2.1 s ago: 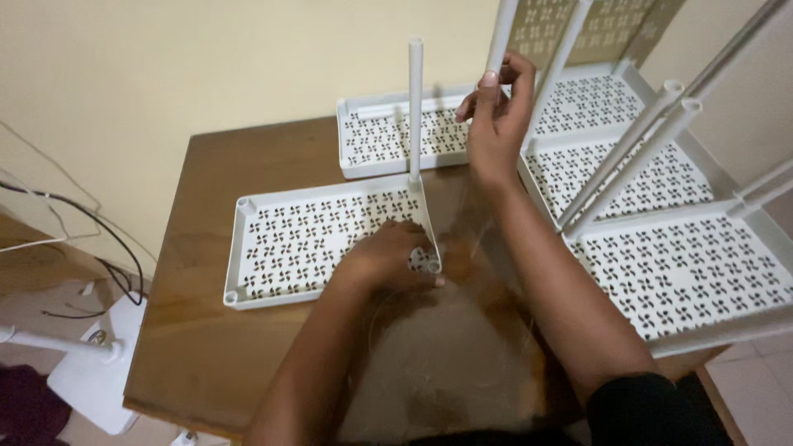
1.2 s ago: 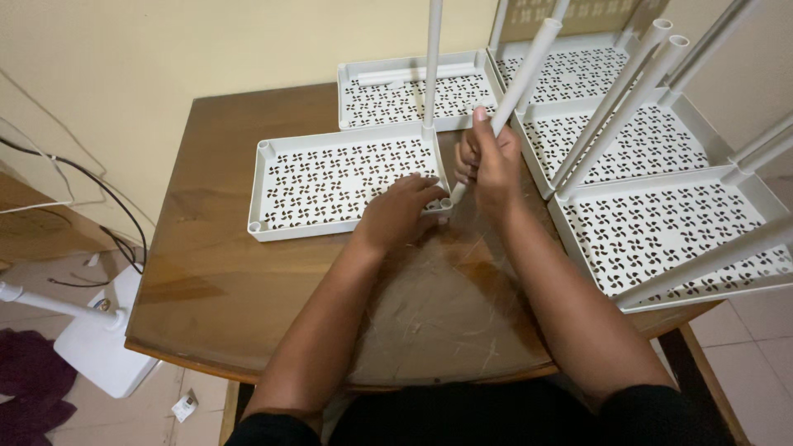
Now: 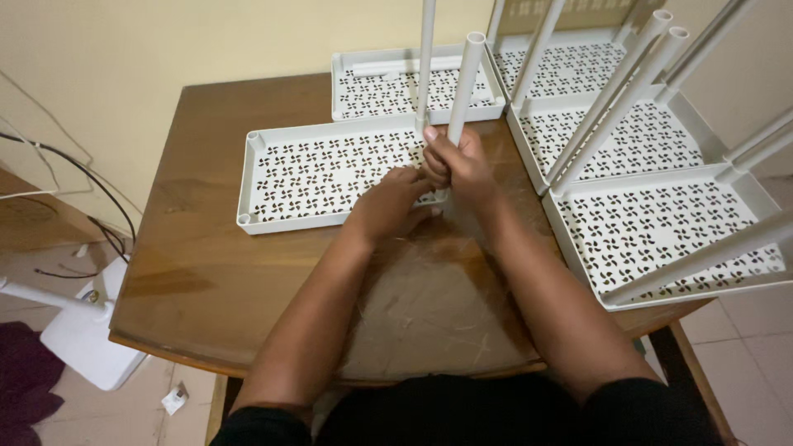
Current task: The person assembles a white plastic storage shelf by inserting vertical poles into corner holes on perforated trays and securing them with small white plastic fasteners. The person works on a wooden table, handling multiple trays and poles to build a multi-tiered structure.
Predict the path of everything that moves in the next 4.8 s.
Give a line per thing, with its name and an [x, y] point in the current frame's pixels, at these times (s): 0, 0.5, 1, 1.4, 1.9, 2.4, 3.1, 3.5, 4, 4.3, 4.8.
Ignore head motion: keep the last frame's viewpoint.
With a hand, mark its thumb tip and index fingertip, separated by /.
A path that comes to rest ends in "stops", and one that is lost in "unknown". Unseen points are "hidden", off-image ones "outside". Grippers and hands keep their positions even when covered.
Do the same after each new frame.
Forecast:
white plastic pole: [455, 129] [454, 133] [452, 134] [453, 132] [453, 132] [454, 133] [453, 130] [451, 128] [451, 135] [446, 126] [450, 101]
left hand: [437, 215]/[442, 189] [438, 214]/[439, 186] [438, 211]/[437, 189] [437, 213]/[437, 191] [435, 211]/[436, 186] [433, 210]/[437, 186] [435, 210]/[437, 190] [432, 211]/[438, 192] [430, 218]/[436, 200] [428, 209]/[424, 174] [429, 210]/[431, 200]
right hand: [431, 132]/[444, 162] [437, 122]/[434, 149] [430, 122]/[430, 152] [428, 137]/[444, 160] [430, 136]/[439, 156] [424, 130]/[432, 161] [427, 134]/[437, 166] [423, 141]/[441, 169] [425, 148]/[433, 173] [427, 150]/[420, 156] [438, 131]/[424, 145]

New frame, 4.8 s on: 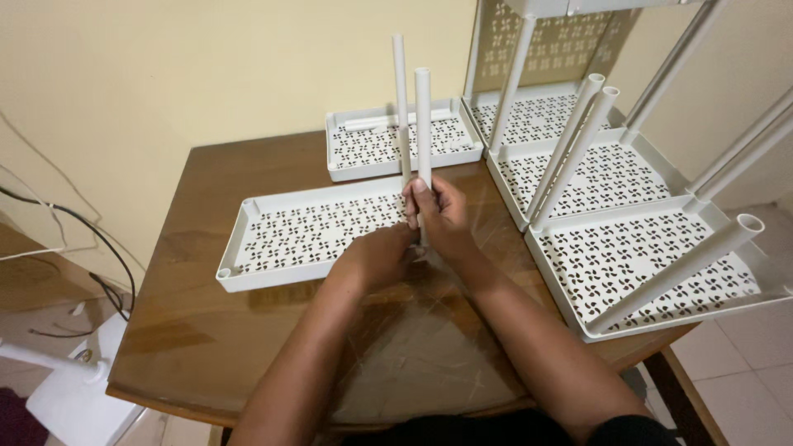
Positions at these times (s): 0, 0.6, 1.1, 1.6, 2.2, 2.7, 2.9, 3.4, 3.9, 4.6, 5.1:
white plastic pole: [424, 159] [434, 160] [434, 164] [423, 176] [416, 190] stops
white plastic pole: [393, 124] [393, 124] [393, 124] [393, 124] [393, 124] [393, 124] [393, 124] [394, 119] [407, 129] [406, 149] [410, 140]
white plastic pole: [393, 120] [393, 120] [393, 120] [393, 120] [393, 120] [393, 120] [393, 120] [393, 120] [396, 120] [382, 146] [372, 141]
left hand: [415, 254]/[417, 244] [420, 253]/[421, 242] [421, 254]/[422, 239] [411, 252]/[410, 245] [414, 253]/[401, 251] [387, 239]/[379, 233] [381, 240]/[375, 227] [379, 251]/[375, 229] stops
right hand: [418, 183]/[406, 195] [432, 181]/[418, 196] [432, 187]/[418, 201] [422, 196]/[412, 215] [435, 177]/[425, 195] [413, 136]/[418, 143] [410, 135]/[413, 132] [402, 137]/[400, 120] [410, 129]/[408, 115] [407, 161]/[398, 153] [406, 153]/[410, 150]

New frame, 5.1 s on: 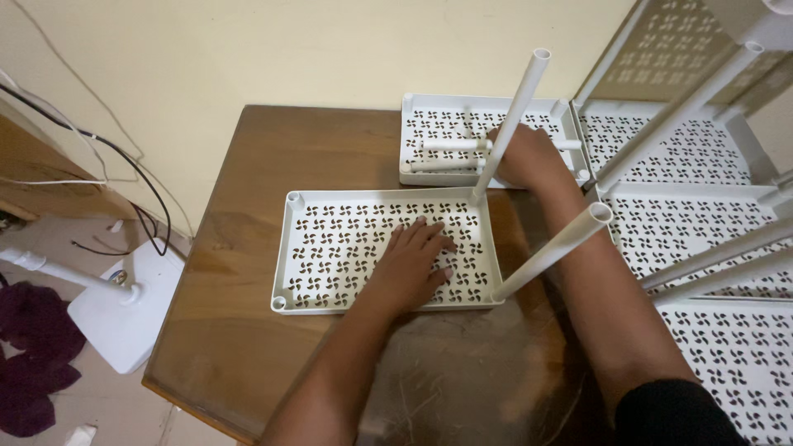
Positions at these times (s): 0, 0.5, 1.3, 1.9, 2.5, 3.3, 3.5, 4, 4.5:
white perforated tray: [385, 251] [383, 250] [423, 252] [466, 290] [480, 285] [501, 319] [500, 319] [499, 307] [502, 312]
white plastic pole: [502, 145] [531, 104] [751, 269] [492, 214] [346, 168] [376, 183] stops
left hand: [450, 273]/[449, 249] [449, 269]/[447, 246] [503, 276]/[490, 258] [484, 248]/[486, 225] [369, 204]/[378, 190] [384, 204]/[398, 198] [385, 206]/[400, 200] [378, 201]/[390, 209] [397, 191]/[390, 221]
right hand: [493, 159]/[498, 155] [521, 130]/[520, 132] [711, 269]/[667, 230] [481, 240]/[483, 214] [455, 305]/[454, 282] [518, 214]/[456, 221] [519, 212]/[454, 223] [446, 261]/[445, 238] [440, 277]/[443, 246]

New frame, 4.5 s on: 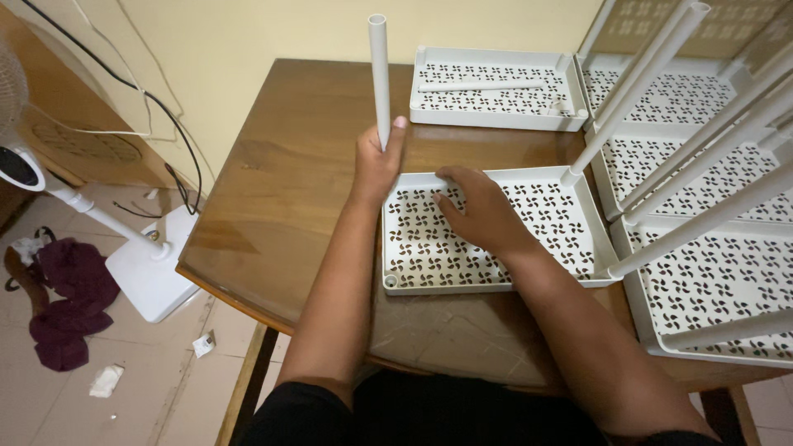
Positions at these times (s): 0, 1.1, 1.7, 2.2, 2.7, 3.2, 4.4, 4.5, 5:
left hand: [402, 121]/[396, 151] [405, 104]/[398, 142] [403, 113]/[393, 145] [405, 113]/[398, 135] [412, 98]/[405, 128] [410, 111]/[398, 138] [406, 104]/[404, 136] [406, 105]/[403, 134] [410, 110]/[399, 140]
right hand: [436, 197]/[442, 171] [435, 200]/[440, 176] [438, 201]/[442, 180] [439, 202]/[443, 181] [438, 203]/[444, 186] [436, 202]/[441, 185] [436, 206]/[442, 194] stops

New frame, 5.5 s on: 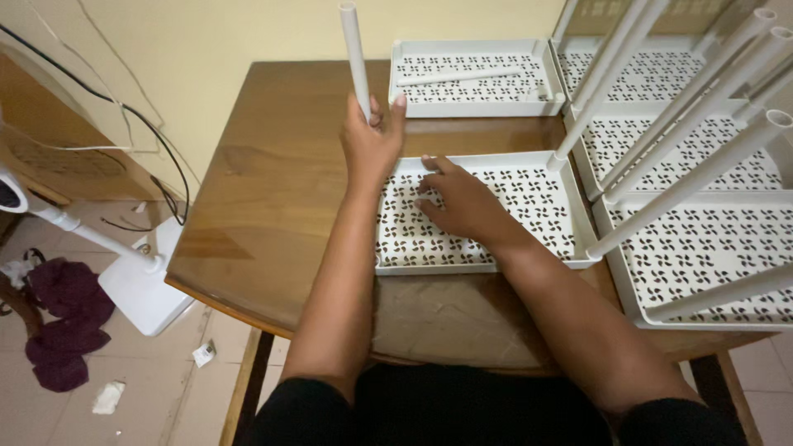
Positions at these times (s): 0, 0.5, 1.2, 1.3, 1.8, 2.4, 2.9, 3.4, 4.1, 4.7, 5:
white perforated tray: [478, 212] [480, 212] [479, 213] [480, 212] [480, 214] [477, 214] [475, 211] [463, 199] [458, 168] stops
white plastic pole: [362, 95] [363, 94] [366, 101] [365, 99] [365, 98] [364, 100] [359, 93] [360, 78] [373, 41] stops
white plastic pole: [458, 76] [458, 76] [458, 76] [458, 76] [458, 76] [458, 76] [458, 76] [458, 76] [458, 76] [448, 72] [421, 39]
left hand: [403, 97]/[378, 111] [383, 84]/[376, 118] [385, 98]/[384, 111] [385, 102]/[382, 112] [382, 89]/[382, 127] [383, 97]/[380, 126] [377, 111]/[379, 120] [382, 144]/[373, 130] [368, 162]/[374, 127] [378, 155]/[376, 127] [369, 136]/[374, 128]
right hand: [419, 207]/[422, 192] [417, 207]/[422, 195] [419, 207]/[422, 193] [419, 207]/[424, 194] [420, 208]/[424, 193] [419, 205]/[423, 192] [418, 205]/[423, 192] [413, 190]/[418, 176] [410, 90]/[414, 80] [410, 70]/[407, 70] [409, 30]/[408, 19]

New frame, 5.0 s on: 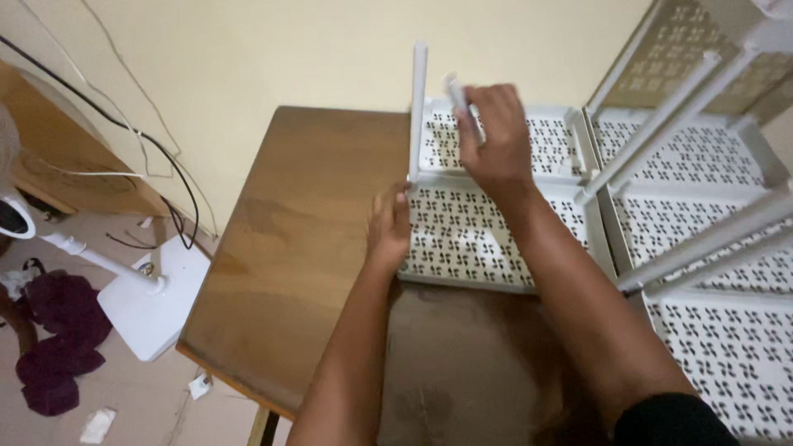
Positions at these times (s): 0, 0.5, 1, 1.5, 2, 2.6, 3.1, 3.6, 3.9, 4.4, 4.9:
white perforated tray: [498, 233] [508, 236] [522, 243] [509, 236] stops
white plastic pole: [472, 118] [521, 177] [422, 188] [402, 193] [404, 197] [409, 203] [406, 197] [400, 199] [405, 208] stops
left hand: [401, 196]/[404, 185] [407, 209]/[411, 194] [427, 217]/[430, 197] [404, 210]/[414, 211] [419, 201]/[416, 229] [423, 214]/[416, 212] [422, 188]/[424, 217] [422, 198]/[418, 224] [428, 208]/[421, 211] [421, 188]/[420, 218] [426, 194]/[428, 211]
right hand: [461, 109]/[462, 98] [553, 154]/[539, 127] [467, 222]/[455, 216] [462, 270]/[466, 263] [456, 279]/[464, 267] [456, 281]/[463, 266] [454, 280]/[464, 265] [451, 282]/[463, 267] [453, 282]/[463, 266] [450, 284]/[463, 267] [449, 289]/[462, 267]

